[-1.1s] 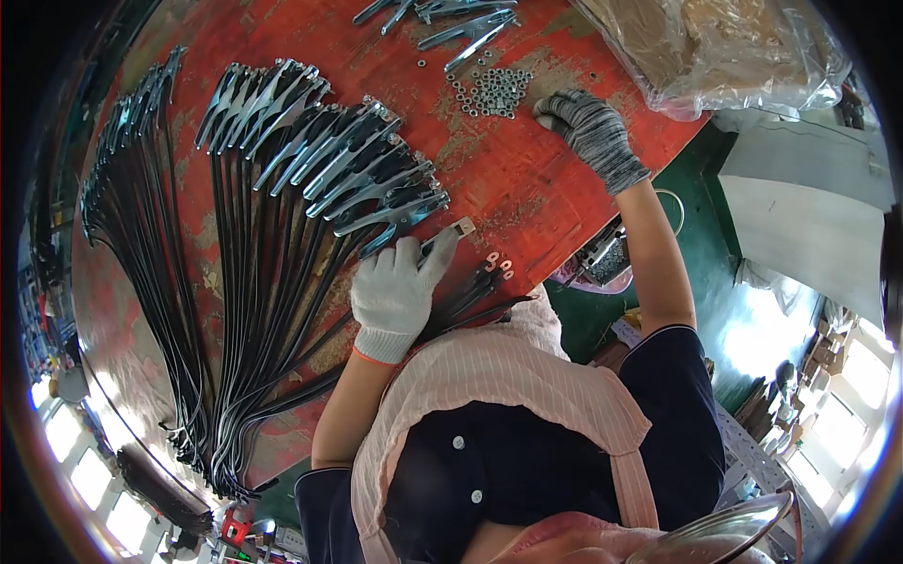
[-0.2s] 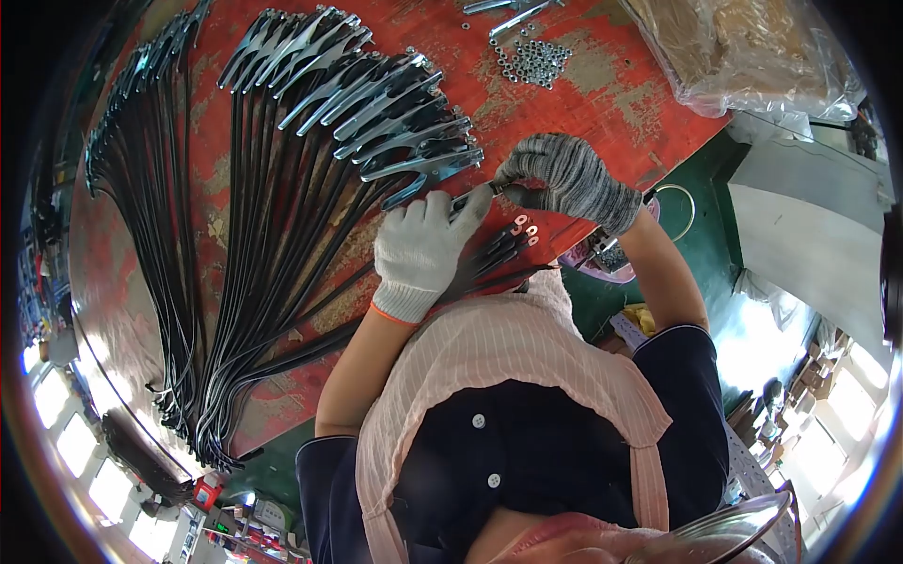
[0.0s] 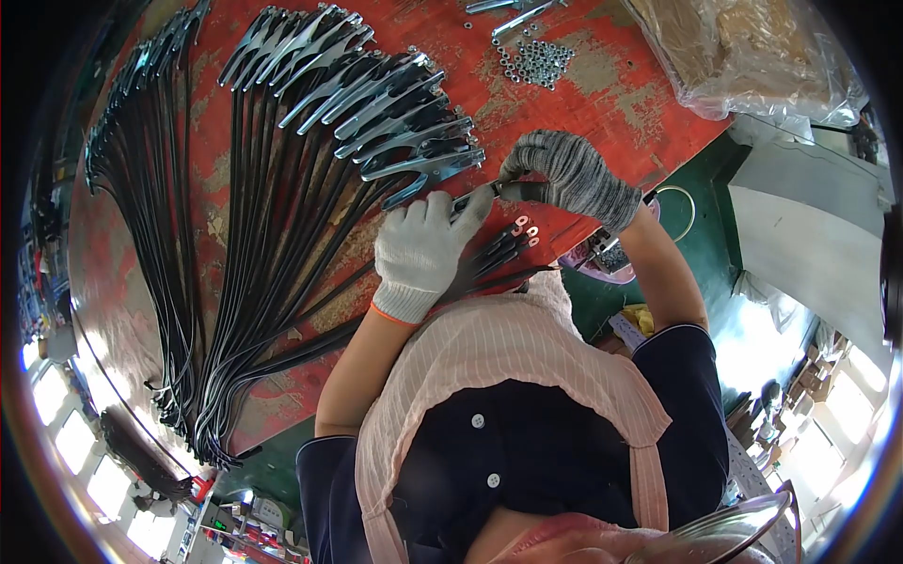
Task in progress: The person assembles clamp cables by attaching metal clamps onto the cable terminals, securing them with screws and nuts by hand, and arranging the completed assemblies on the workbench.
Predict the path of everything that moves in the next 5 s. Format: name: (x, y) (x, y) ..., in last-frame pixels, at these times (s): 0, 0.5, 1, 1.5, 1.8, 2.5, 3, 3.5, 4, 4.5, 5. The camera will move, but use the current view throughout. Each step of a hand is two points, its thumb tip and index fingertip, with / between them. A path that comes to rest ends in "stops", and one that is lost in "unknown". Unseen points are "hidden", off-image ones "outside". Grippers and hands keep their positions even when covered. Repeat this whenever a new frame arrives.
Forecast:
metal clamp with attached black cable: (460, 203) (460, 204) (462, 202) (445, 171) (444, 165) (448, 187) stops
metal spring clamp: (519, 14) (519, 14) (519, 14) (519, 14) (533, 5) (620, 85) (615, 151) (618, 186) (532, 265) (522, 258) (554, 255)
black cable with copper ring terminal: hidden hidden hidden hidden hidden (349, 323) (385, 299) (365, 288) (376, 300) (370, 299) (368, 293)
left hand: (457, 221)/(482, 190) (455, 221)/(482, 189) (455, 221)/(481, 190) (451, 188)/(452, 161) (442, 185)/(450, 140) (278, 375)/(268, 354) (407, 291)/(413, 270) (409, 262)/(404, 251) (430, 275)/(433, 261) (421, 286)/(429, 264) (422, 272)/(430, 257)
right hand: (506, 198)/(504, 177) (507, 202)/(501, 183) (528, 214)/(519, 179) (558, 82)/(552, 53) (561, 8)/outside (632, 114)/(619, 88) (644, 185)/(634, 153) (647, 218)/(632, 177) (563, 291)/(563, 254) (556, 291)/(558, 251) (601, 276)/(602, 224)

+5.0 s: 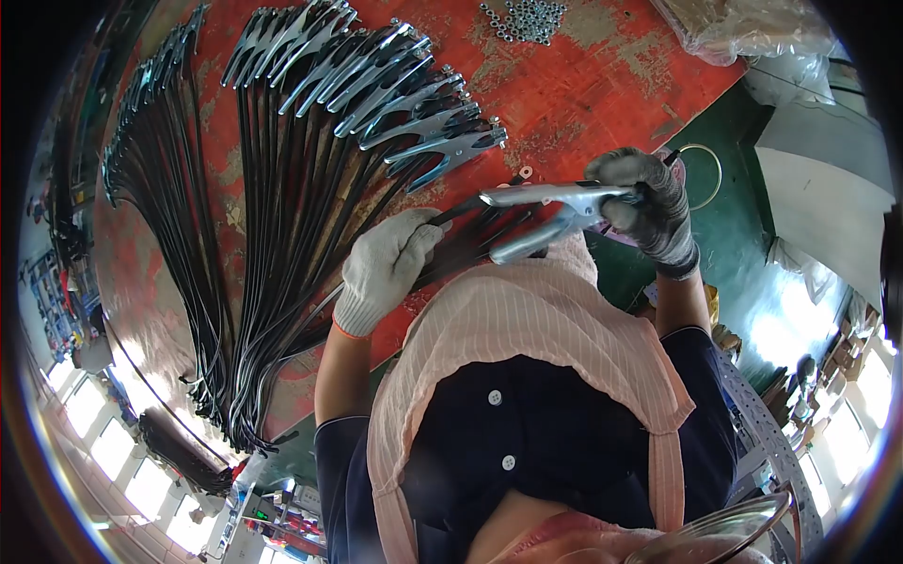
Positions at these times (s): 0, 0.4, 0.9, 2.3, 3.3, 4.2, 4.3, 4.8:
metal clamp with attached black cable: (451, 149) (451, 149) (451, 149) (451, 149) (451, 149) (444, 143) (434, 143) (411, 125)
metal spring clamp: (564, 209) (520, 217) (463, 247) (440, 231) (487, 183) (487, 172) (486, 171) (435, 137)
black cable with copper ring terminal: (374, 259) (353, 277) (327, 289) (320, 300) (284, 333) (352, 263) (350, 260) (336, 253)
left hand: (427, 235)/(435, 220) (421, 247)/(435, 230) (433, 266)/(441, 238) (421, 250)/(416, 221) (246, 420)/(242, 432) (487, 185)/(509, 155) (488, 181)/(509, 154) (461, 161)/(485, 130)
right hand: (609, 222)/(604, 167) (558, 228)/(554, 195) (494, 245)/(477, 217) (504, 189)/(470, 187) (527, 155)/(499, 147) (485, 137)/(480, 106) (480, 133)/(470, 98) (465, 109)/(448, 85)

